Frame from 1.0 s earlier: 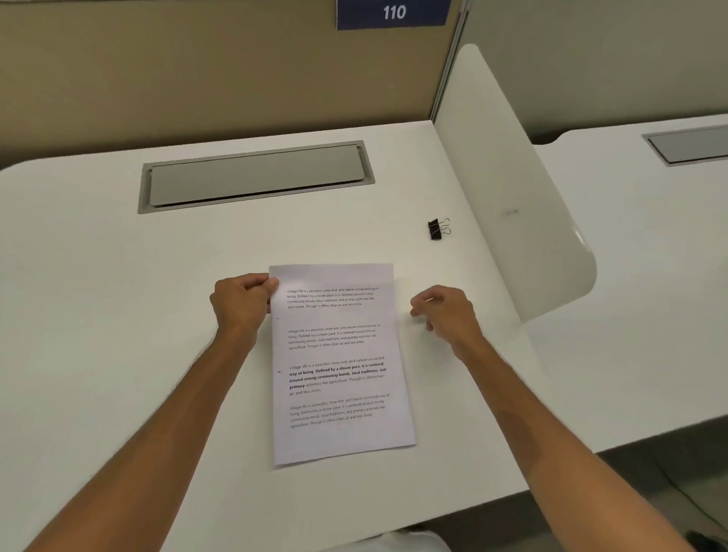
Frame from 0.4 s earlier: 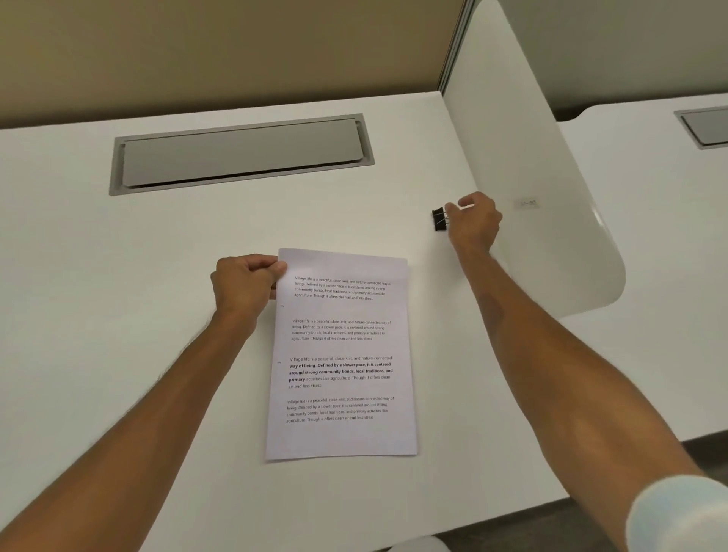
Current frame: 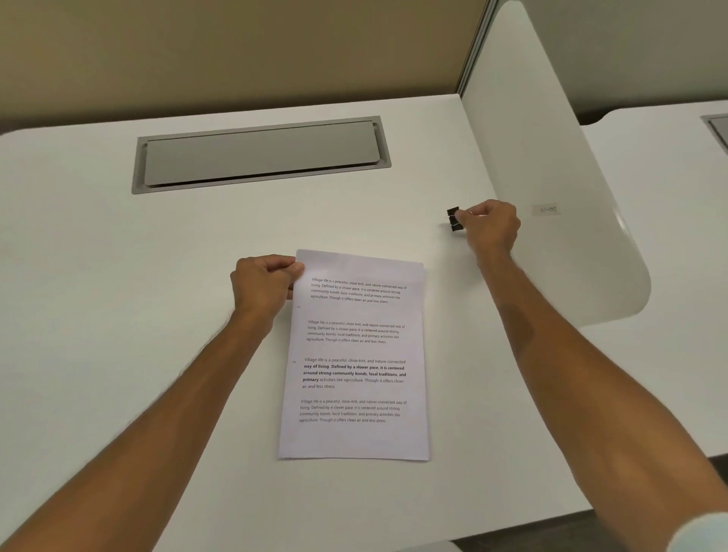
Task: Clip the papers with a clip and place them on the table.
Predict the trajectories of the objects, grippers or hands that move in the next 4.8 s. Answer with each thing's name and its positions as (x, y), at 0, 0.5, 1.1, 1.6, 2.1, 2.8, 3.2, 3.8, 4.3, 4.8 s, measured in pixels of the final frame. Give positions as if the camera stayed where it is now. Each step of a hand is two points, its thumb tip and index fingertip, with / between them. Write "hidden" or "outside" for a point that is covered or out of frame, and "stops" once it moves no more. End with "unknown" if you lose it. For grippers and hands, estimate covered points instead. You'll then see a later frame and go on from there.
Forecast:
stack of printed white papers: (357, 353) (357, 353) (360, 352) (359, 354) (355, 354) (349, 349) (349, 339) (405, 305) (446, 239) (446, 238)
black binder clip: (455, 219) (380, 230) (337, 245) (316, 252) (308, 253) (288, 254) (274, 249) (335, 214) (395, 161) (400, 166)
left hand: (299, 267)/(295, 263) (304, 266)/(300, 260) (307, 264)/(302, 258) (307, 263)/(305, 260) (303, 266)/(299, 264) (280, 269)/(278, 266) (269, 263)/(267, 263) (341, 306)/(343, 300) (390, 241)/(386, 235) (397, 239)/(392, 234)
right hand: (460, 214)/(466, 219) (380, 231)/(386, 208) (338, 248)/(344, 229) (319, 254)/(324, 236) (309, 257)/(314, 237) (410, 327)/(413, 312) (417, 343)/(413, 339) (475, 305)/(469, 302) (518, 241)/(508, 236) (516, 243)/(508, 237)

